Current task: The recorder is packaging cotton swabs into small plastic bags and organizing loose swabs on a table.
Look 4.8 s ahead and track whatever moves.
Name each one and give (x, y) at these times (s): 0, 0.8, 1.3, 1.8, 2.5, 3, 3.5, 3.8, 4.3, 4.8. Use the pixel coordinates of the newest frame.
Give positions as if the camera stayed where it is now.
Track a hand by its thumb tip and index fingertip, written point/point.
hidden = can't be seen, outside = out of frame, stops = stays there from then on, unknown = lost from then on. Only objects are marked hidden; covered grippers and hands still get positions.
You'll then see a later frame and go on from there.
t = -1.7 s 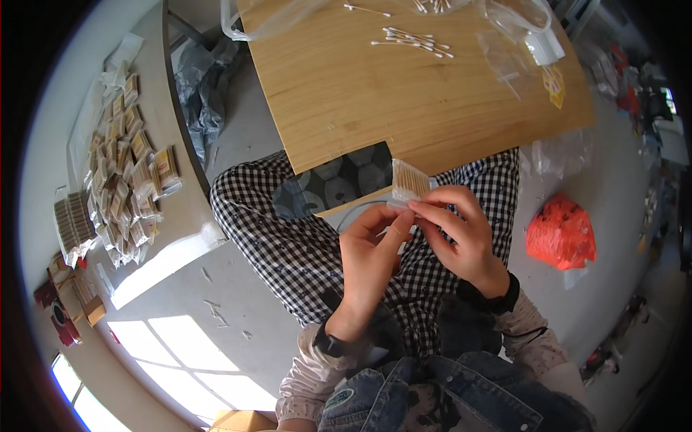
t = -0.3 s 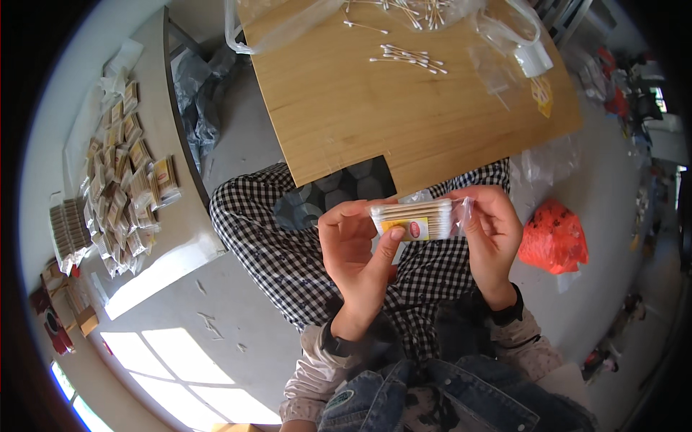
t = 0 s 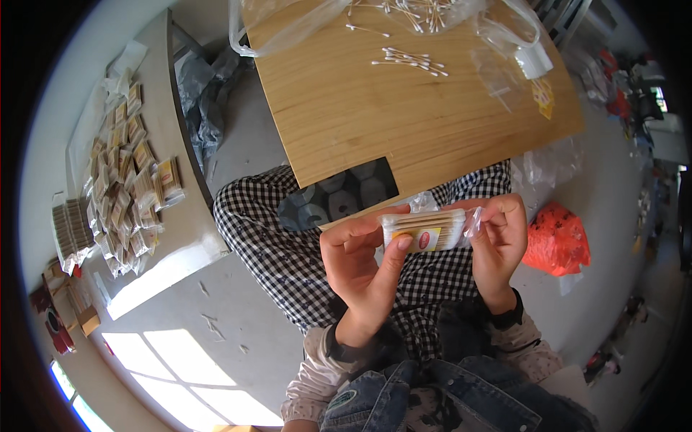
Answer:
small plastic bag of cotton swabs: (427, 230) (402, 252) (406, 257) (403, 263) (395, 286) (406, 277) (406, 269) (402, 268) (401, 266) (407, 272)
left hand: (405, 237)/(366, 219) (339, 197)/(378, 227) (346, 198)/(378, 231) (318, 221)/(364, 243) (303, 249)/(359, 264) (346, 201)/(385, 243) (342, 208)/(381, 243) (332, 204)/(370, 239) (336, 201)/(367, 239) (348, 202)/(380, 245)
right hand: (473, 216)/(484, 210) (430, 260)/(445, 256) (436, 260)/(449, 253) (432, 277)/(440, 269) (431, 301)/(446, 288) (435, 287)/(433, 271) (441, 276)/(441, 260) (435, 286)/(445, 269) (434, 273)/(440, 261) (436, 281)/(448, 273)

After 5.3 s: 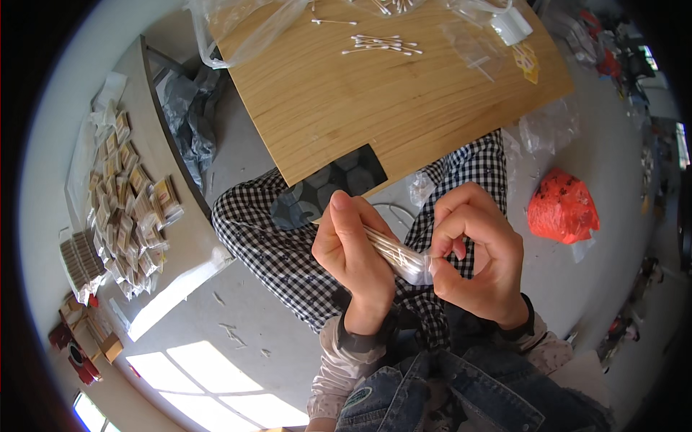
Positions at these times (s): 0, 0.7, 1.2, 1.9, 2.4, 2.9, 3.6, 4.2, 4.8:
small plastic bag of cotton swabs: (397, 256) (394, 256) (379, 255) (378, 262) (379, 263) (382, 263) (375, 265) (377, 269) (370, 259)
left hand: (330, 194)/(373, 232) (320, 202)/(378, 232) (289, 223)/(360, 234) (282, 249)/(366, 237) (280, 255)/(368, 239) (288, 251)/(367, 239) (287, 265)/(360, 241) (279, 267)/(362, 248) (277, 223)/(359, 233)
right hand: (430, 264)/(438, 253) (432, 272)/(440, 261) (428, 270)/(435, 262) (424, 278)/(432, 268) (432, 285)/(438, 275) (430, 279)/(438, 268) (422, 280)/(426, 265) (422, 287)/(431, 274) (411, 287)/(421, 271)

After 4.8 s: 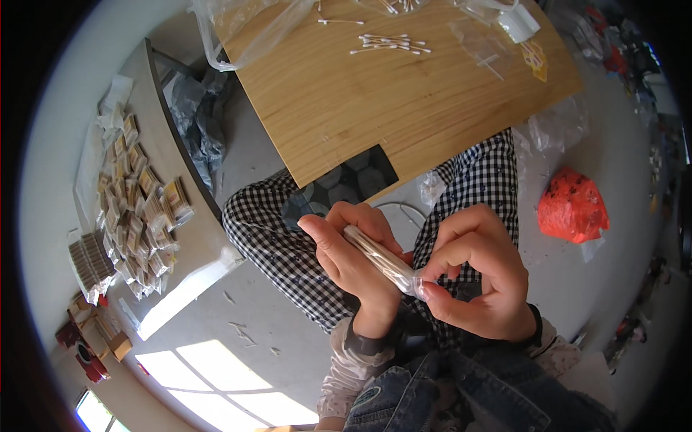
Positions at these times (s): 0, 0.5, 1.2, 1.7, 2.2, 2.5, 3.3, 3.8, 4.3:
small plastic bag of cotton swabs: (383, 260) (385, 250) (390, 246) (390, 245) (388, 248) (390, 249) (398, 255) (400, 257) (393, 253)
left hand: (289, 225)/(372, 235) (311, 200)/(374, 231) (304, 207)/(378, 223) (309, 200)/(372, 223) (308, 201)/(379, 223) (310, 202)/(382, 224) (311, 213)/(386, 228) (308, 213)/(386, 229) (301, 214)/(377, 228)
right hand: (423, 289)/(434, 273) (412, 279)/(415, 262) (434, 268)/(444, 251) (439, 257)/(446, 252) (427, 264)/(424, 247) (428, 262)/(431, 250) (443, 268)/(449, 262) (449, 267)/(453, 260) (438, 267)/(442, 258)

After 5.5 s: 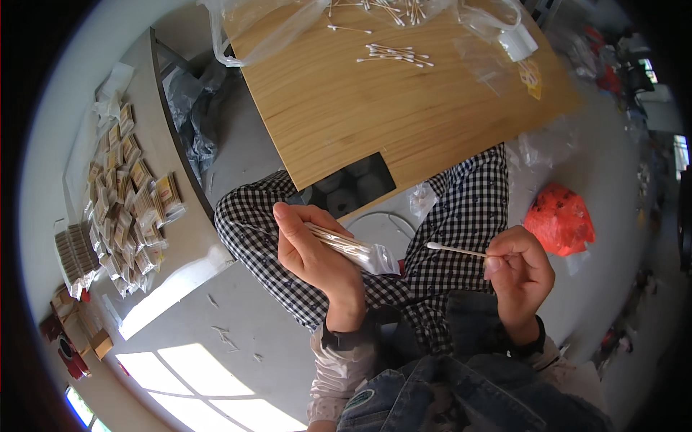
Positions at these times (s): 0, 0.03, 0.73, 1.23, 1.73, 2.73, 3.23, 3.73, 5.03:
small plastic bag of cotton swabs: (351, 248) (350, 248) (313, 224) (322, 225) (329, 218) (307, 247) (306, 272) (305, 275) (325, 271)
wooden cotton swab: hidden hidden hidden (433, 75) (379, 188) (371, 264) (373, 291) (372, 291) hidden
left hand: (272, 211)/(327, 222) (272, 209)/(324, 221) (259, 183)/(298, 200) (264, 182)/(307, 200) (268, 181)/(311, 199) (238, 231)/(296, 229) (222, 273)/(289, 256) (221, 280)/(285, 260) (244, 268)/(311, 251)
right hand: (485, 259)/(492, 251) (489, 255)/(496, 248) (444, 67)/(444, 60) (446, 82)/(449, 83) (405, 192)/(401, 182) (399, 264)/(391, 258) (400, 295)/(397, 290) (392, 294)/(392, 284) (376, 292)/(366, 276)

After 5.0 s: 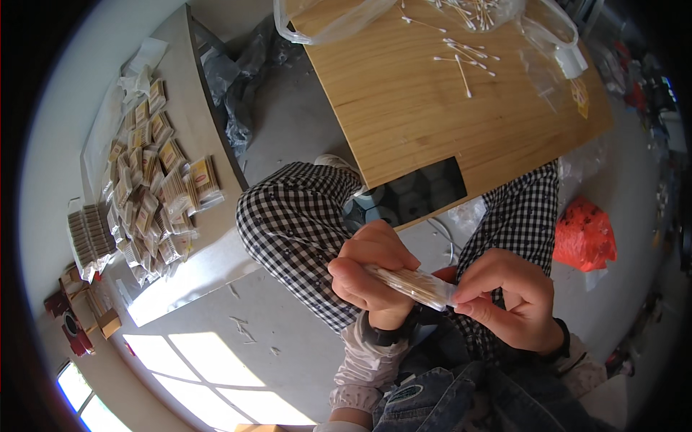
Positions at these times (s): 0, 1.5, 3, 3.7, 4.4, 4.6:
small plastic bag of cotton swabs: (411, 286) (428, 239) (475, 169) (492, 180) (482, 176) (484, 174)
left hand: (317, 280)/(393, 263) (351, 210)/(408, 217) (485, 176)/(483, 158) (483, 186)/(488, 171) (470, 182)/(471, 169) (470, 180)/(471, 164)
right hand: (457, 309)/(452, 293) (449, 264)/(456, 238) (491, 170)/(498, 158) (500, 178)/(503, 171) (496, 175)/(497, 171) (497, 172)/(500, 162)

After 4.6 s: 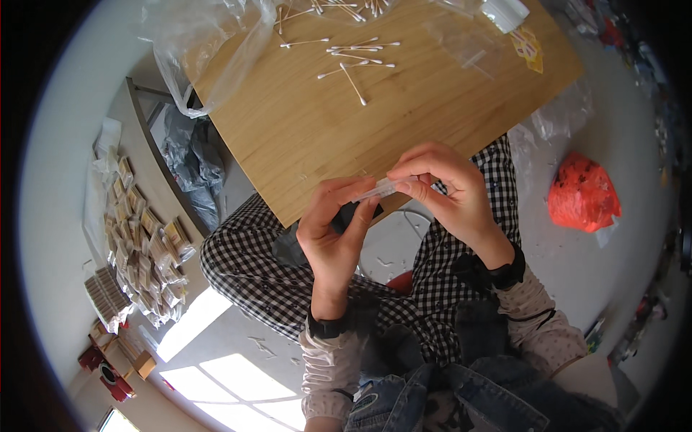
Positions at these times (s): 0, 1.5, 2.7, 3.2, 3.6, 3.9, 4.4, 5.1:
small plastic bag of cotton swabs: (384, 189) (389, 190) (386, 187) (386, 211) (392, 230) (393, 235) (391, 244) (409, 268)
left hand: (374, 198)/(367, 183) (386, 197)/(381, 181) (396, 191)/(370, 158) (395, 244)/(366, 232) (405, 257)/(362, 253) (411, 268)/(343, 236) (387, 261)/(349, 236) (386, 275)/(362, 246)
right hand: (400, 183)/(398, 173) (399, 181)/(402, 176) (418, 173)/(423, 165) (404, 183)/(396, 172) (394, 205)/(384, 196) (402, 204)/(392, 195) (437, 209)/(430, 195) (464, 269)/(482, 231)

